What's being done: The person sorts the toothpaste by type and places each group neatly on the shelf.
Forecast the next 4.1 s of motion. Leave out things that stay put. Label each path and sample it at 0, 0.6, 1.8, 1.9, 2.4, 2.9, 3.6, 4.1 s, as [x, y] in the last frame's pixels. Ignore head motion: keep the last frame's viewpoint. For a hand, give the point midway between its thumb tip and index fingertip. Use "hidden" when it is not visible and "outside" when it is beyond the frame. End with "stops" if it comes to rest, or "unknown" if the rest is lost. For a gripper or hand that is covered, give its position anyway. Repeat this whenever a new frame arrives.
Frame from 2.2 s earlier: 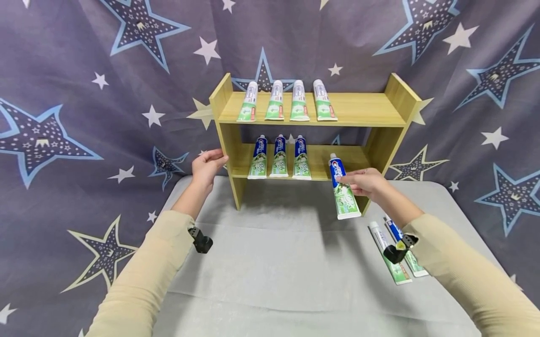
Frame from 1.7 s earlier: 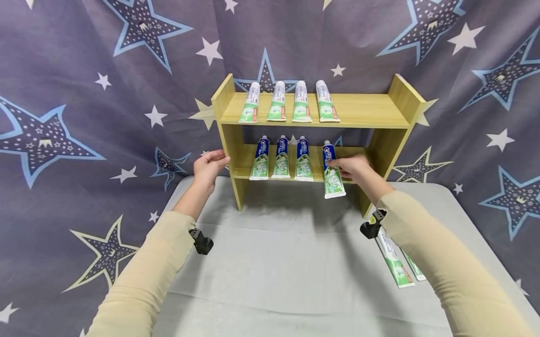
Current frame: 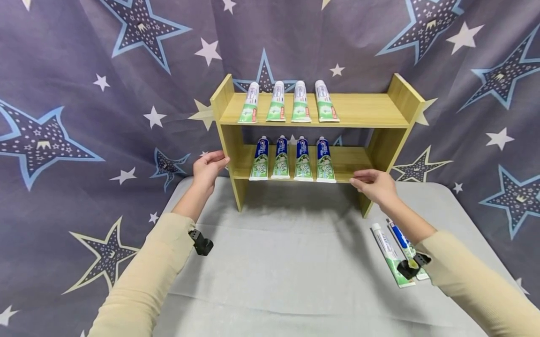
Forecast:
white and green toothpaste tube: [391, 255] [391, 255] [391, 255] [391, 255] [386, 255] [378, 235] [367, 207] [371, 175]
right hand: [346, 178] [370, 221] [381, 244] [380, 244] [376, 245] [368, 225] [356, 196] [358, 162]

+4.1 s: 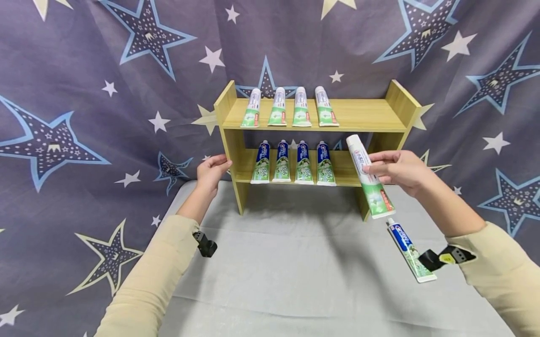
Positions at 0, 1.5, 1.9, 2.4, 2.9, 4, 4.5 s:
white and green toothpaste tube: [370, 177] [350, 108] stops
right hand: [357, 165] [343, 101] [343, 102] [344, 103] [346, 104] [398, 179] [396, 214]

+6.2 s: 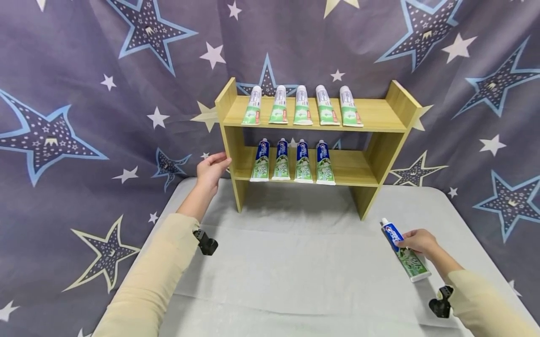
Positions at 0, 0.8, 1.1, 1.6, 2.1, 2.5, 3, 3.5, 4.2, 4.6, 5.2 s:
blue and green toothpaste tube: [404, 250] [400, 252] [395, 255] [385, 257] [380, 245] [381, 234] [382, 224] [371, 205] [354, 178] [348, 169] hidden
right hand: [394, 243] [391, 246] [387, 248] [375, 248] [369, 239] [369, 226] [368, 215] [359, 197] [346, 170] [344, 161] unknown

